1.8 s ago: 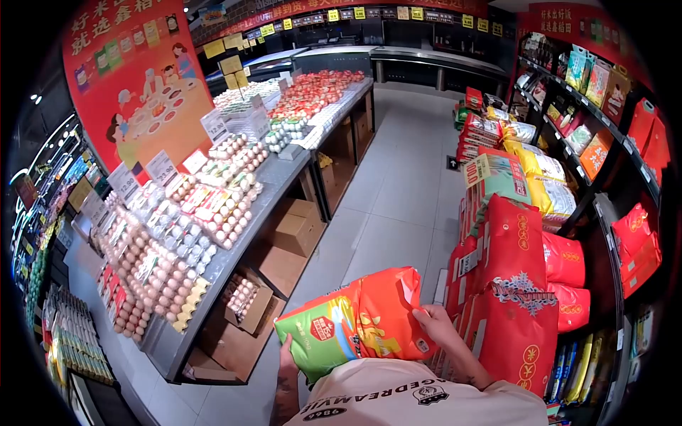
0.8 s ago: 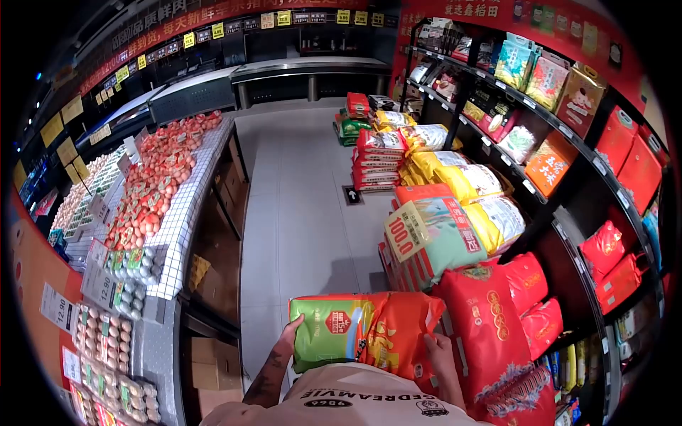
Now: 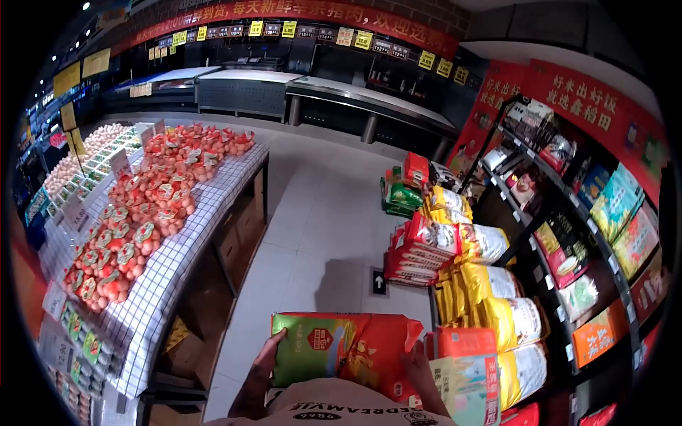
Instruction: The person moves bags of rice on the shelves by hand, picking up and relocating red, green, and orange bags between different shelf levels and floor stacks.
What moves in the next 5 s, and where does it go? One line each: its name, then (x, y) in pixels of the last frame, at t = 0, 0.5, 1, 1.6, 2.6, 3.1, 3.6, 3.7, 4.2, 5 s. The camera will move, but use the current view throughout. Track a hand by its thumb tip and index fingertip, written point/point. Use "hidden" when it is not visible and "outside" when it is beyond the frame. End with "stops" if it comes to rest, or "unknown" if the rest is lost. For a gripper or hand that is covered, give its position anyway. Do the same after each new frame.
orange and green rice bag: (347, 349) (343, 237) (352, 158) (365, 136) (400, 120) (416, 124) (432, 133) (431, 138) (430, 138) (419, 153)
left hand: (282, 329)/(295, 333) (296, 242)/(305, 249) (305, 178)/(313, 184) (339, 146)/(343, 153) (378, 129)/(379, 135) (401, 134)/(400, 139) (426, 136)/(424, 141) (430, 138)/(429, 142) (428, 143)/(432, 142) (413, 164)/(415, 165)
right hand: (404, 356)/(405, 362) (389, 264)/(389, 273) (380, 184)/(381, 190) (386, 154)/(386, 159) (408, 136)/(406, 138) (417, 137)/(414, 137) (429, 150)/(426, 150) (424, 161)/(422, 163) (415, 156)/(417, 160) (363, 162)/(360, 164)

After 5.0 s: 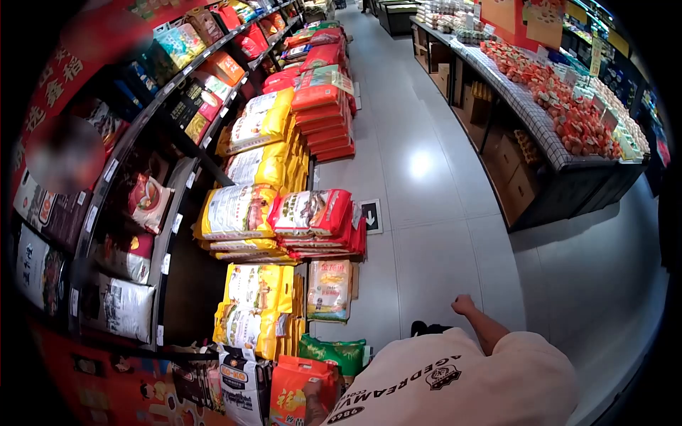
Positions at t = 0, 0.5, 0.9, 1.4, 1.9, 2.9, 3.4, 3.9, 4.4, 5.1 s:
orange and green rice bag: (302, 397) (291, 351) hidden hidden hidden hidden hidden hidden hidden hidden
left hand: (320, 381)/(315, 385) (351, 289)/(343, 291) (346, 212)/(341, 216) (359, 169)/(354, 174) (362, 139)/(361, 146) (352, 84)/(351, 87) (355, 68)/(355, 71) (346, 44)/(345, 46) (349, 49)/(349, 51) (346, 30)/(346, 32)
right hand: (454, 305)/(456, 303) (440, 220)/(442, 220) (467, 230)/(467, 233) (445, 173)/(447, 178) (426, 90)/(427, 94) (404, 71)/(405, 74) (394, 48)/(395, 50) (395, 53)/(395, 55) (386, 34)/(386, 35) (383, 33)/(383, 34)

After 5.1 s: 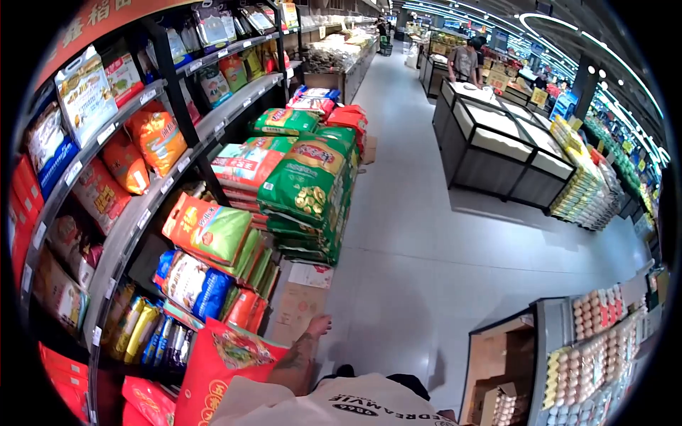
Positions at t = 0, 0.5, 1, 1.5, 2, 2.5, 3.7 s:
left hand: (330, 316)/(331, 319) (320, 333)/(316, 334) (351, 263)/(349, 267) (344, 154)/(340, 146) (347, 148)/(335, 139) (342, 134)/(332, 130) (328, 111)/(328, 115)
right hand: (435, 408)/(433, 411) (438, 307)/(436, 312) (431, 209)/(430, 212) (443, 222)/(442, 226) (417, 175)/(418, 178) (396, 125)/(396, 127) (347, 98)/(349, 100)

